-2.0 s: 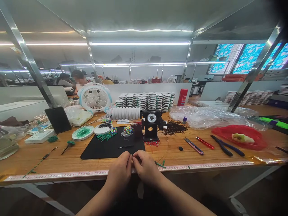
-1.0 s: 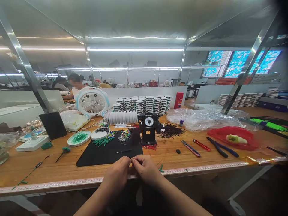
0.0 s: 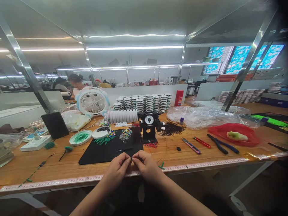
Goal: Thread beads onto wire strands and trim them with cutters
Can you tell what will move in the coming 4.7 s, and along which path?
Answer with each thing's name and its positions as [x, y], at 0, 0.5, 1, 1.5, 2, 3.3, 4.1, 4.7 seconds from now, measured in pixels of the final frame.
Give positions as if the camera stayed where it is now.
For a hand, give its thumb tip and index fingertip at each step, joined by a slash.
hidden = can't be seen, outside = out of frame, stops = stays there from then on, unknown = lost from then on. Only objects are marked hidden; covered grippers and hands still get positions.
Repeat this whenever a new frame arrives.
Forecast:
thin beaded wire strand: [131, 160] [132, 158] [133, 158] [134, 158] [134, 157] [134, 157] [132, 154] [133, 156]
left hand: [131, 157]/[131, 165] [131, 153]/[128, 163] [133, 153]/[130, 162] [134, 154]/[132, 162] [134, 152]/[132, 159] [134, 153]/[133, 161] [133, 151]/[131, 159] [131, 155]/[133, 155]
right hand: [134, 159]/[132, 162] [133, 160]/[132, 159] [134, 158]/[133, 158] [134, 157]/[135, 158] [136, 153]/[135, 155] [135, 155]/[135, 158] [135, 155]/[135, 153] [138, 156]/[135, 160]

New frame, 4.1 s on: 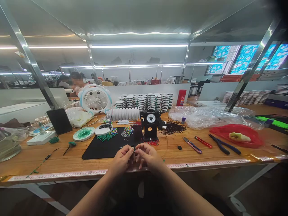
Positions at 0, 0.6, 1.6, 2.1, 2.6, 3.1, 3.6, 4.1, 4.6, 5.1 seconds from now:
thin beaded wire strand: [134, 151] [135, 153] [133, 155] stops
left hand: [135, 148]/[133, 156] [133, 152]/[135, 152] [133, 154]/[132, 159] [133, 152]/[131, 158] [133, 154]/[133, 159] stops
right hand: [137, 151]/[137, 150] [139, 153]/[136, 157] [137, 154]/[133, 157] [137, 155]/[133, 155] [138, 155]/[135, 159] [137, 155]/[132, 156] [138, 156]/[133, 158] [138, 155]/[135, 159] [137, 155]/[132, 153] [137, 157]/[133, 161]

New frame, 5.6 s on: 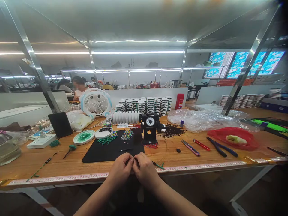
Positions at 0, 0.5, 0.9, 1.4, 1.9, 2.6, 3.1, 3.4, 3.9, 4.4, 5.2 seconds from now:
left hand: [133, 158]/[134, 165] [136, 153]/[133, 160] stops

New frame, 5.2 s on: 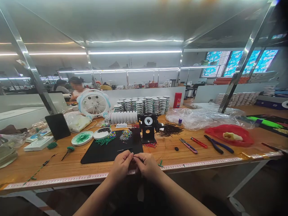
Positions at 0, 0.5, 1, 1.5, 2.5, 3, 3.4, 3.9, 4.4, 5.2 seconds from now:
left hand: [133, 153]/[129, 162] [133, 154]/[130, 163] [134, 153]/[131, 161] [132, 157]/[132, 162] [134, 159]/[135, 165] [133, 157]/[134, 163] [134, 157]/[134, 163] [135, 156]/[137, 157] [135, 155]/[135, 162] [135, 153]/[133, 162]
right hand: [135, 158]/[133, 165] [135, 160]/[135, 165] [136, 157]/[135, 165] [135, 158]/[132, 162] [135, 158]/[136, 159] stops

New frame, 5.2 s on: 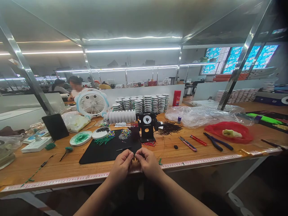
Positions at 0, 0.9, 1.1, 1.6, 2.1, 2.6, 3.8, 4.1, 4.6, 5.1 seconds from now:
blue-handled pliers: [215, 141] [216, 139] [212, 139] [161, 178] [149, 175] [146, 173] [147, 176] [147, 176] [147, 172] [145, 172]
left hand: [134, 153]/[132, 161] [135, 155]/[132, 164] [134, 154]/[131, 162] [130, 156]/[129, 165] [130, 159]/[130, 167] [133, 160]/[133, 168] [132, 161]/[133, 168] [134, 163]/[135, 169] [133, 159]/[132, 169] [133, 158]/[137, 163]
right hand: [137, 155]/[137, 158] [216, 143]/[224, 144] [217, 146]/[217, 146] [168, 182]/[158, 178] [148, 178]/[151, 191] [145, 177]/[151, 187] [145, 178]/[140, 184] [146, 177]/[142, 184] [145, 174]/[146, 185] [145, 174]/[148, 186]

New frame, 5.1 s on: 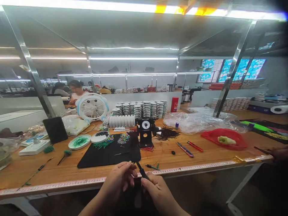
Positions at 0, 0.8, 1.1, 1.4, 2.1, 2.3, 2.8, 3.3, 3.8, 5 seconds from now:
thin beaded wire strand: [135, 164] [132, 165] [131, 166] [128, 165] [146, 138] [156, 139] [171, 142] [175, 141] [170, 144] [173, 148]
blue-handled pliers: [143, 173] [141, 182] [149, 183] [207, 152] [216, 144] stops
pink and blue thread snips: [185, 150] [185, 150] [185, 150] [185, 150] [182, 147] [186, 140] [175, 144] [177, 142] [187, 151] [187, 151]
red lighter: [195, 147] [195, 147] [195, 147] [195, 147] [195, 147] [195, 147] [195, 147] [195, 147] [192, 144] [177, 157]
left hand: [131, 162]/[135, 168] [130, 168]/[132, 171] [130, 165]/[129, 172] [129, 166]/[128, 169] [144, 138]/[144, 138] [156, 140]/[155, 138] [170, 141]/[168, 142] [174, 141]/[172, 142] [171, 145]/[168, 146] [173, 147]/[171, 151]
right hand: [142, 178]/[145, 191] [145, 190]/[139, 204] [155, 194]/[150, 204] [204, 155]/[205, 159] [185, 149]/[185, 150] [190, 147]/[186, 146] [177, 142]/[174, 154] [180, 141]/[179, 153] [192, 146]/[192, 144] [175, 148]/[173, 155]

